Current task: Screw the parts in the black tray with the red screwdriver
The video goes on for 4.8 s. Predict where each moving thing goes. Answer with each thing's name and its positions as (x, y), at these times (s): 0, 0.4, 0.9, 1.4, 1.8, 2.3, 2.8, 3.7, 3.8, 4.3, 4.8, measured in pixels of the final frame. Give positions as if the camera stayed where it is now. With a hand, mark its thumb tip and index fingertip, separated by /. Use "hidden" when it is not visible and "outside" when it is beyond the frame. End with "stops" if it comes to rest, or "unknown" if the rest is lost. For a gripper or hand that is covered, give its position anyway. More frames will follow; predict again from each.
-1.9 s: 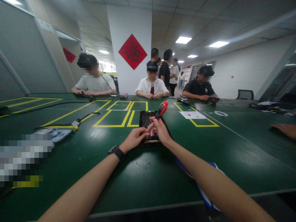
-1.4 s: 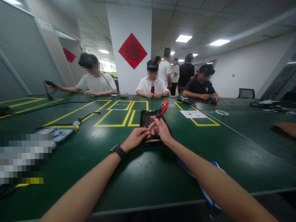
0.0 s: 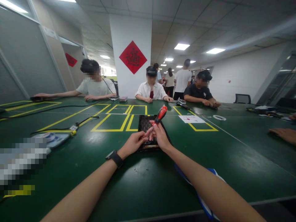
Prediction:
red and black screwdriver: (160, 117) (153, 119) (155, 120) (155, 120) (157, 121) (158, 120) (162, 124) (166, 129) stops
left hand: (148, 138)/(147, 140) (148, 139)/(147, 141) (148, 138)/(147, 141) (148, 139)/(148, 141) (148, 139)/(148, 141) (149, 139)/(147, 140) (141, 129)/(141, 126) (139, 132)/(142, 127) stops

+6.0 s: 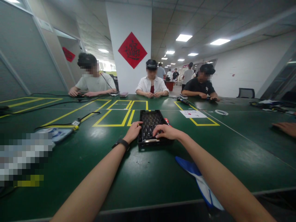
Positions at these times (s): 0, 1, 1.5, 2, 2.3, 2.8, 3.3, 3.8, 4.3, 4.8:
red and black screwdriver: (167, 122) (167, 122) (167, 122) (167, 122) (171, 122) (163, 107) (162, 106) (167, 111) (164, 109) (165, 106)
left hand: (140, 126)/(143, 123) (140, 126)/(143, 123) (140, 126)/(143, 123) (138, 127)/(141, 123) (139, 126)/(142, 123) (157, 131)/(156, 131) (156, 129)/(156, 131) (157, 132)/(158, 132) stops

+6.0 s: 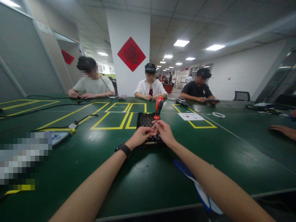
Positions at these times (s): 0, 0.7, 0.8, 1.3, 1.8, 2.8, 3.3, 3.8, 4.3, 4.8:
red and black screwdriver: (158, 110) (160, 111) (159, 111) (160, 111) (158, 111) (159, 111) (159, 110) (160, 111) (159, 112) (172, 117)
left hand: (155, 134)/(155, 135) (155, 135)/(155, 135) (155, 135)/(155, 136) (155, 135)/(155, 136) (156, 137)/(153, 135) (156, 136)/(155, 134) (155, 135)/(155, 135) (156, 136)/(155, 135) (156, 137)/(154, 135) (147, 126)/(150, 125)
right hand: (157, 123)/(153, 123) (156, 124)/(154, 123) (156, 124)/(153, 123) (156, 124)/(152, 122) (154, 125)/(153, 122) (156, 124)/(155, 122) (156, 124)/(153, 122) (156, 124)/(154, 122) (155, 126)/(157, 125) (165, 118)/(162, 120)

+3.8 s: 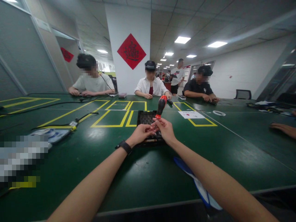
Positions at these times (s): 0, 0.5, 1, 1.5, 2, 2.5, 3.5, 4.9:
red and black screwdriver: (160, 109) (160, 110) (172, 114) (167, 120) (172, 119) (173, 119) (173, 119) (175, 116)
left hand: (156, 133)/(156, 133) (156, 134)/(155, 133) (147, 124)/(151, 122) (144, 127)/(147, 126) (148, 130)/(148, 127) (148, 129)/(149, 127) (148, 129)/(150, 127) (155, 126)/(157, 134)
right hand: (157, 121)/(154, 120) (155, 123)/(157, 122) (166, 115)/(162, 118) (161, 121)/(160, 119) (165, 118)/(164, 121) (166, 118)/(163, 120) (167, 119)/(164, 120) (170, 116)/(168, 121)

